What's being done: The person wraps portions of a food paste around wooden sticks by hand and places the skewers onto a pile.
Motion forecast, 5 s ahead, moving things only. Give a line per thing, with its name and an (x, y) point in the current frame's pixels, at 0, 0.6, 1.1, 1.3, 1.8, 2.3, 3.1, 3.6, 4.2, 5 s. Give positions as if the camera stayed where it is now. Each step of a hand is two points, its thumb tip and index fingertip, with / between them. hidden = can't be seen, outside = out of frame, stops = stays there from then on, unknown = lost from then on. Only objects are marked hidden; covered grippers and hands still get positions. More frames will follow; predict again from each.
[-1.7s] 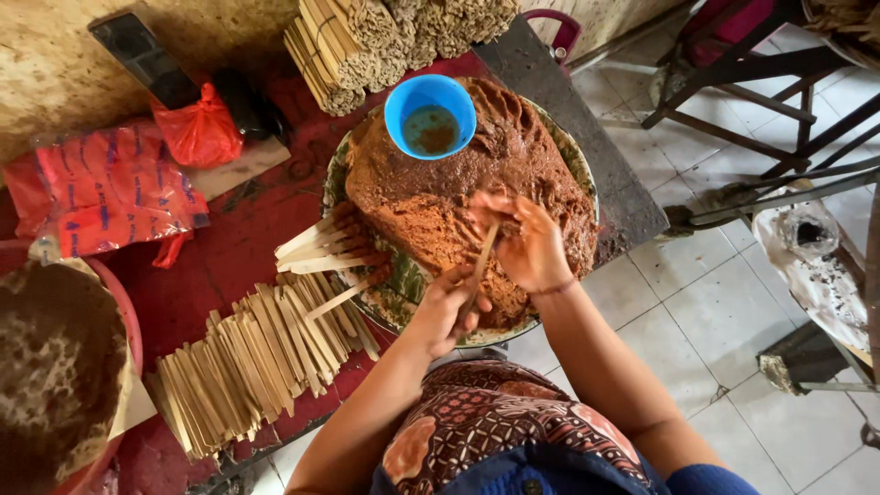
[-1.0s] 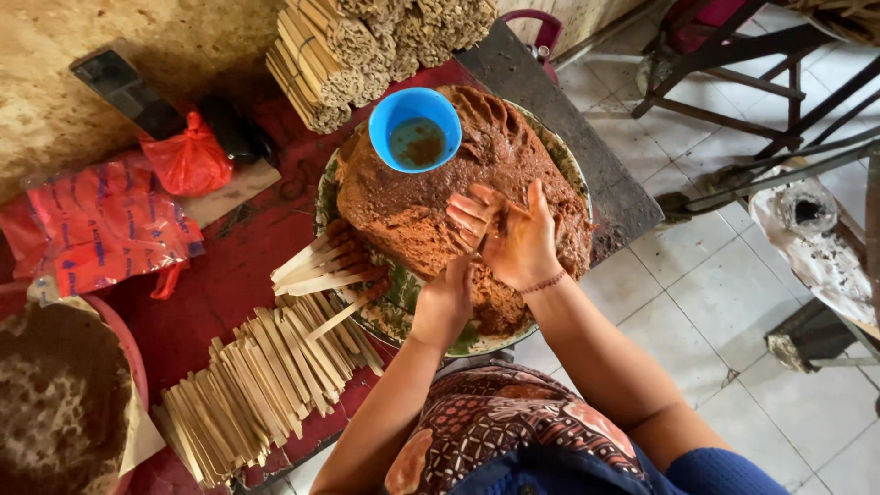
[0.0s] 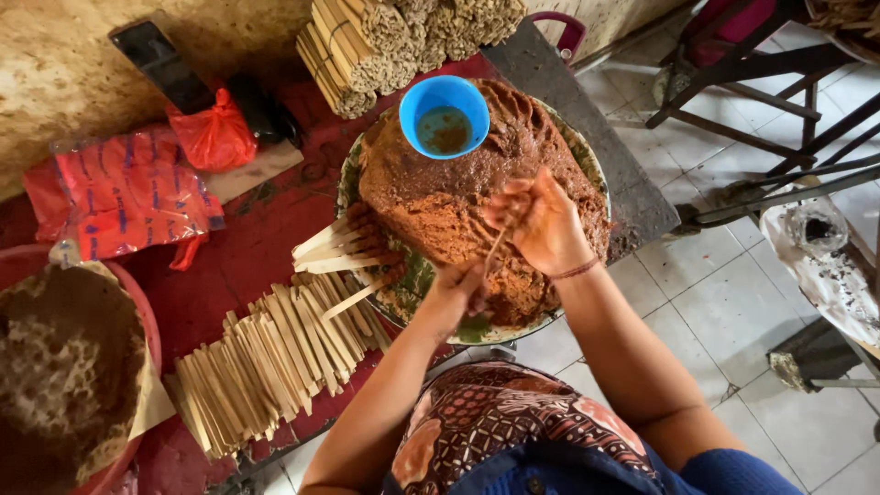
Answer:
wooden skewer with paste: (498, 243) (396, 309) (363, 310) stops
wooden skewer with paste: hidden hidden hidden hidden (268, 346) (188, 383) (440, 329) (490, 244) (511, 223) (513, 229)
left hand: (480, 265)/(489, 286) (387, 337)/(394, 319) (256, 349)/(250, 335) (294, 349)/(292, 351) (295, 342)/(295, 340) (214, 376)/(218, 369) (438, 363)/(445, 357) (483, 287)/(481, 275) (504, 248)/(511, 248) (499, 248)/(498, 251)
right hand: (543, 166)/(513, 188) (516, 273)/(501, 253) (558, 259)/(553, 258) (559, 277)/(558, 252) (544, 218)/(544, 223) (549, 250)/(544, 257) (517, 229)/(513, 229) (522, 188)/(509, 181) (517, 179)/(506, 169) (538, 145)/(522, 173)

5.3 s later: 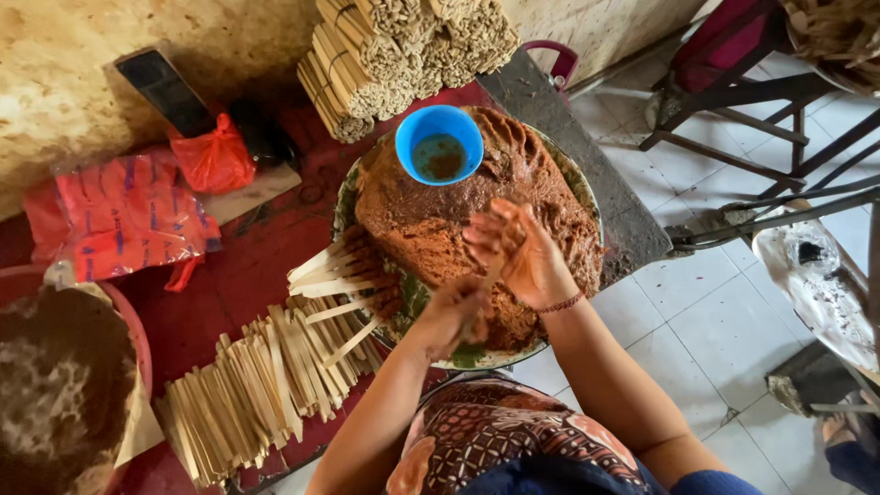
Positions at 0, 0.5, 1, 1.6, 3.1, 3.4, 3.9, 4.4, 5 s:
wooden skewer with paste: (492, 274) (459, 244) (403, 352) (364, 346) stops
wooden skewer with paste: hidden hidden hidden hidden (253, 351) (458, 290) (501, 262) (504, 262) (507, 279)
left hand: (482, 294)/(489, 285) (451, 270)/(447, 254) (395, 376)/(394, 359) (324, 354)/(340, 327) (255, 380)/(265, 378) (448, 333)/(447, 319) (497, 293)/(503, 289) (496, 289)/(496, 276) (502, 304)/(502, 298)
right hand: (524, 205)/(495, 210) (488, 167)/(472, 201) (461, 148)/(425, 129) (531, 317)/(503, 294) (538, 195)/(535, 209) (505, 235)/(495, 225) (520, 227)/(509, 213) (570, 213)/(500, 216) (536, 209)/(518, 218)

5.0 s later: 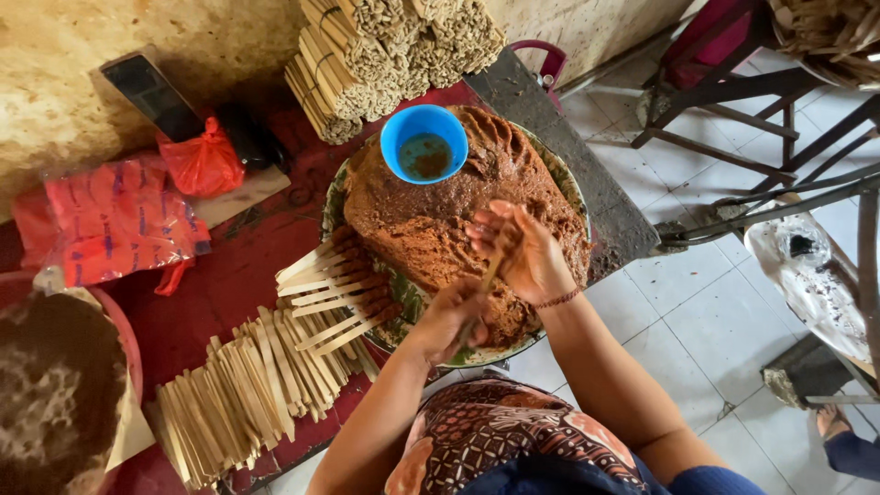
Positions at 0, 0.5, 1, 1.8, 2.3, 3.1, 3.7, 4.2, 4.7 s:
wooden skewer with paste: (490, 271) (447, 262) (376, 336) (374, 343) stops
left hand: (485, 295)/(484, 289) (453, 281)/(450, 257) (367, 359)/(381, 338) (301, 299)/(290, 313) (311, 305)/(309, 312) (330, 299)/(323, 301) (222, 262)/(212, 258) (346, 361)/(334, 339) (331, 359)/(325, 353)
right hand: (514, 199)/(497, 209) (491, 197)/(476, 205) (516, 307)/(508, 300) (508, 208)/(519, 225) (501, 258)/(505, 250) (496, 261)/(495, 251) (498, 244)/(498, 242) (471, 227)/(457, 243) (481, 240)/(474, 245)

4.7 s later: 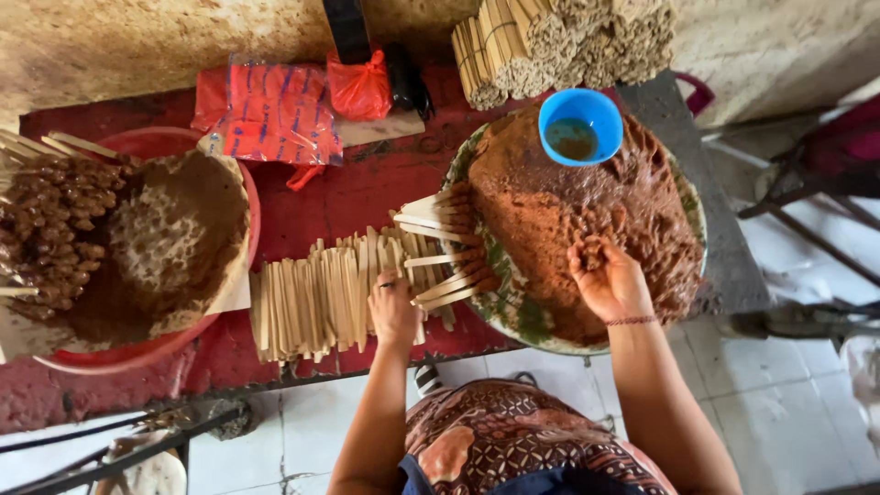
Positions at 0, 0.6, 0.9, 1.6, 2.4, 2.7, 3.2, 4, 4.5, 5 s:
wooden skewer with paste: (399, 264) (473, 269) (579, 246) (600, 247) (611, 262) (610, 270) (590, 255) (472, 313) stops
wooden skewer with paste: hidden hidden hidden hidden hidden hidden hidden hidden (375, 267) (356, 261)
left hand: (410, 301)/(408, 293) (469, 266)/(478, 266) (579, 281)/(576, 279) (587, 273)/(586, 276) (609, 285)/(605, 303) (604, 297)/(604, 300) (584, 276)/(579, 261) (409, 298)/(415, 303) (395, 283)/(388, 283) (363, 272)/(358, 267)
right hand: (600, 239)/(592, 242) (601, 232)/(587, 233) (602, 234)/(595, 213) (677, 191)/(618, 203) (637, 188)/(625, 213) (639, 199)/(608, 215) (615, 193)/(601, 218) (626, 276)/(621, 269) (638, 244)/(637, 238) (657, 194)/(651, 212)

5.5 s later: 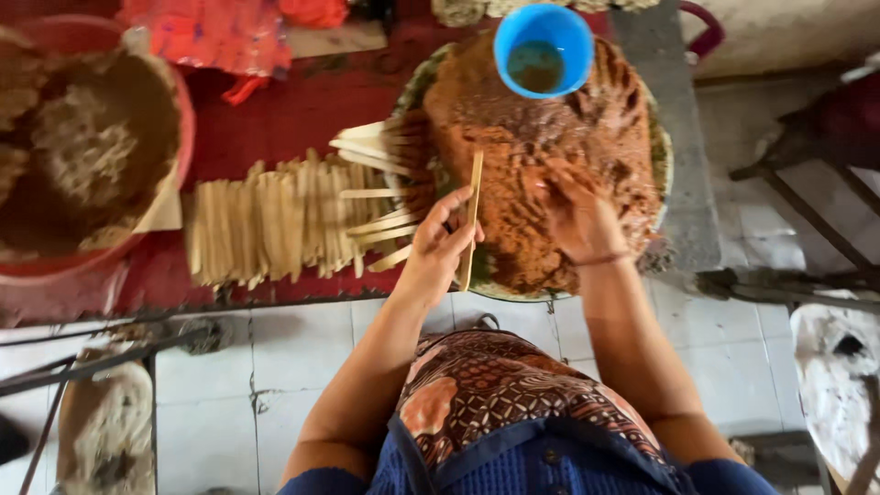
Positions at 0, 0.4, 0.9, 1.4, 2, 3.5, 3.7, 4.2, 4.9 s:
wooden skewer with paste: (472, 213) (553, 227) (565, 211) (575, 210) (569, 207) (414, 263) stops
wooden skewer with paste: hidden hidden hidden hidden hidden hidden (302, 203) (251, 167) (273, 216)
left hand: (473, 227)/(468, 189) (527, 251)/(534, 256) (541, 243)/(541, 248) (554, 234)/(561, 236) (545, 233)/(550, 216) (312, 211)/(304, 213) (325, 211)/(307, 207) (253, 194)/(256, 188) (278, 232)/(237, 196)
right hand: (560, 173)/(558, 165) (607, 166)/(566, 168) (598, 164)/(561, 152) (624, 153)/(584, 148) (601, 147)/(590, 167) (552, 233)/(565, 217) (561, 233)/(554, 236) (575, 199)/(573, 186) (588, 162)/(593, 161)

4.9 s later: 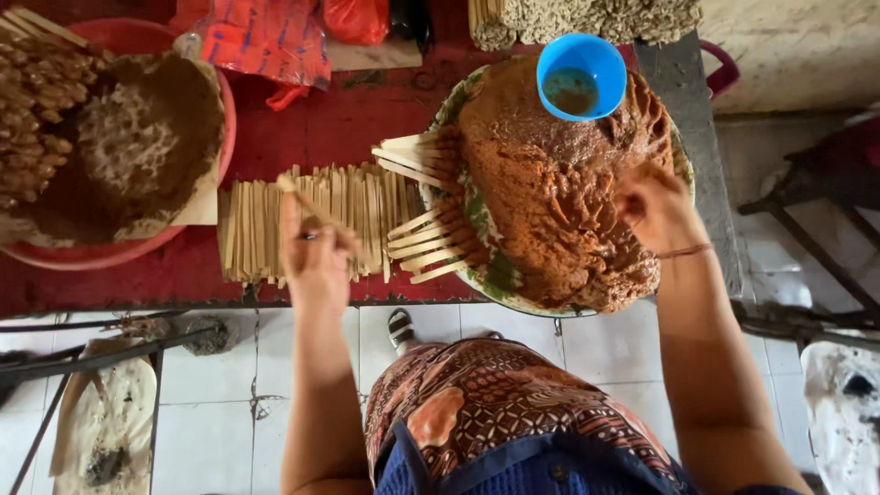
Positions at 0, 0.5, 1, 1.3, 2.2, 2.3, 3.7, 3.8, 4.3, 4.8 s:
wooden skewer with paste: (319, 214) (466, 308) (584, 231) (600, 230) (619, 216) (615, 217) (428, 173) stops
left hand: (328, 229)/(292, 193) (460, 342)/(463, 317) (574, 261)/(573, 253) (585, 241)/(581, 254) (597, 242)/(609, 239) (605, 236)/(597, 228) (323, 223)/(318, 231) (336, 223)/(324, 234) (347, 233)/(331, 232) (320, 221)/(326, 220)
right hand: (625, 183)/(631, 182) (600, 199)/(592, 189) (626, 186)/(618, 173) (662, 168)/(631, 175) (708, 169)/(645, 149) (680, 148)/(652, 166) (606, 228)/(605, 227) (645, 183)/(623, 190) (576, 218)/(577, 216) (623, 155)/(613, 161)

